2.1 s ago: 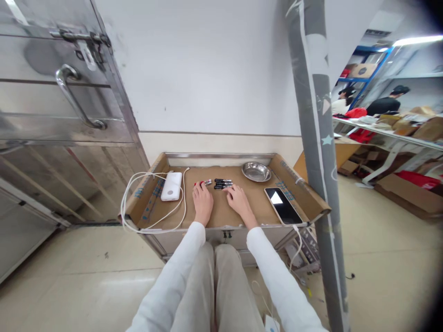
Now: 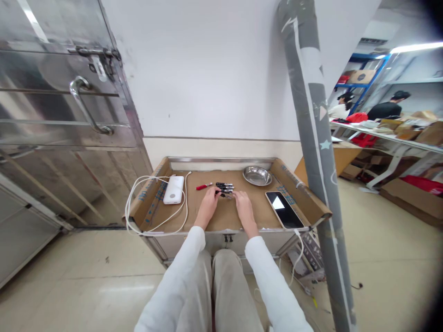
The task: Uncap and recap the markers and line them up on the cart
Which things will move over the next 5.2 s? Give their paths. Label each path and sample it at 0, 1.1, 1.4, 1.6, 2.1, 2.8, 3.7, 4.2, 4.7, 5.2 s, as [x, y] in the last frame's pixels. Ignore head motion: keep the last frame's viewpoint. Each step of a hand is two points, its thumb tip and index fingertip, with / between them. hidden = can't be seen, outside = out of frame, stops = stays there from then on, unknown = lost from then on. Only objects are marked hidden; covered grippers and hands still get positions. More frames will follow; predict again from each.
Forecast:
red marker: [204, 186] [204, 186] [204, 186] [206, 185] [212, 186] [222, 191] [219, 190] [225, 198] stops
left hand: [219, 194]/[220, 192] [219, 197]/[222, 198] [216, 193]/[218, 192] [208, 193]/[208, 185] [213, 190]/[213, 190] [221, 193]/[221, 185] [214, 190]/[215, 185] [224, 201]/[224, 201] [217, 201]/[223, 200] [219, 200]/[221, 201]
right hand: [236, 196]/[231, 193] [231, 198]/[227, 195] [231, 196]/[228, 196] [230, 199]/[223, 197] [232, 196]/[228, 185] [229, 198]/[224, 190] [228, 197]/[225, 195] [234, 195]/[230, 191] [228, 202]/[226, 200] [231, 199]/[230, 200]

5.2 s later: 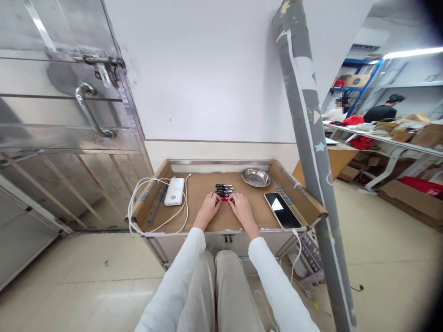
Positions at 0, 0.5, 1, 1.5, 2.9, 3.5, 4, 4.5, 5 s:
red marker: [224, 198] [224, 199] [224, 199] [224, 199] [225, 197] [224, 195] [228, 191] [225, 189] [221, 189]
left hand: [219, 201]/[221, 202] [207, 196]/[210, 194] [208, 195]/[206, 187] [209, 193]/[207, 186] [221, 195]/[221, 195] [223, 193]/[224, 192] [227, 200]/[226, 196] [223, 193]/[222, 191] [223, 193]/[222, 191]
right hand: [230, 200]/[229, 201] [240, 196]/[238, 196] [238, 195]/[238, 194] [237, 194]/[234, 192] [232, 195]/[230, 194] [228, 193]/[225, 192] [234, 190]/[232, 189] [233, 191]/[230, 190] [230, 193]/[225, 187]

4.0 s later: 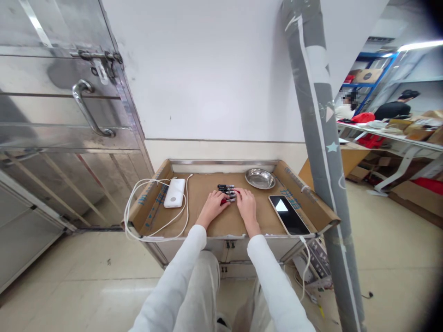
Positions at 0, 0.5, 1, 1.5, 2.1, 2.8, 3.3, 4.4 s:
red marker: [230, 194] [227, 191] [223, 191] [206, 192] stops
left hand: [229, 203]/[228, 199] [225, 195]/[224, 193] [225, 195]/[224, 193] [209, 192]/[210, 192] [220, 199]/[223, 199] [223, 200]/[225, 200] stops
right hand: [237, 192]/[234, 191] [235, 193]/[232, 192] [232, 196]/[227, 189] [235, 201]/[229, 200] [232, 199]/[230, 199] [232, 201]/[230, 200] [231, 200]/[229, 199] [237, 194]/[235, 195]

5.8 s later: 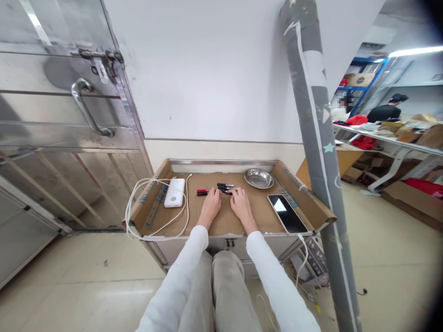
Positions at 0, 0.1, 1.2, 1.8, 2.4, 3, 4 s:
black marker: [226, 192] [226, 192] [226, 193] [226, 194] [230, 193] [221, 193] [206, 197]
left hand: [216, 196]/[220, 195] [218, 196]/[221, 194] [223, 197]/[224, 198] [223, 196]/[226, 196] [227, 199]/[227, 197] [222, 197]/[222, 195] [217, 197]/[216, 194]

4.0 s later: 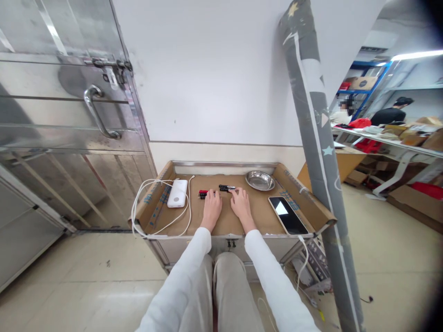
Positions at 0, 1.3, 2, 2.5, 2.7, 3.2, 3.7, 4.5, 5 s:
black marker: [228, 190] [230, 191] [231, 195] [218, 195] [212, 197] [209, 201] stops
left hand: [219, 198]/[218, 195] [229, 193]/[229, 190] [228, 199]/[226, 198] [221, 196]/[220, 196] [216, 199]/[215, 196] [216, 202]/[214, 198] [217, 202]/[215, 196] [225, 197]/[227, 196] [227, 197]/[231, 192]

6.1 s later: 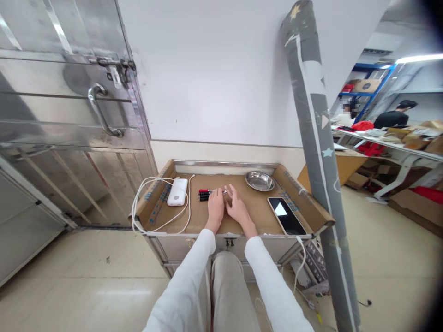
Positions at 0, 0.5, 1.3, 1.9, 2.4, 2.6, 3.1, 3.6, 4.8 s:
black marker: [223, 193] [209, 203] [209, 204] [208, 204] [208, 203] [208, 202] [208, 202] hidden [223, 185]
left hand: [224, 195]/[223, 195] [215, 201]/[214, 197] [227, 205]/[231, 208] [216, 202]/[216, 199] [220, 203]/[221, 199] [226, 205]/[229, 207] [215, 202]/[214, 195] [224, 201]/[225, 199] [221, 187]/[220, 184]
right hand: [230, 201]/[228, 187] [233, 205]/[233, 197] [237, 206]/[236, 198] [237, 205]/[236, 199] [237, 206]/[236, 199] [239, 207]/[236, 199] [238, 206]/[236, 198] [229, 195]/[227, 199] [236, 190]/[236, 188]

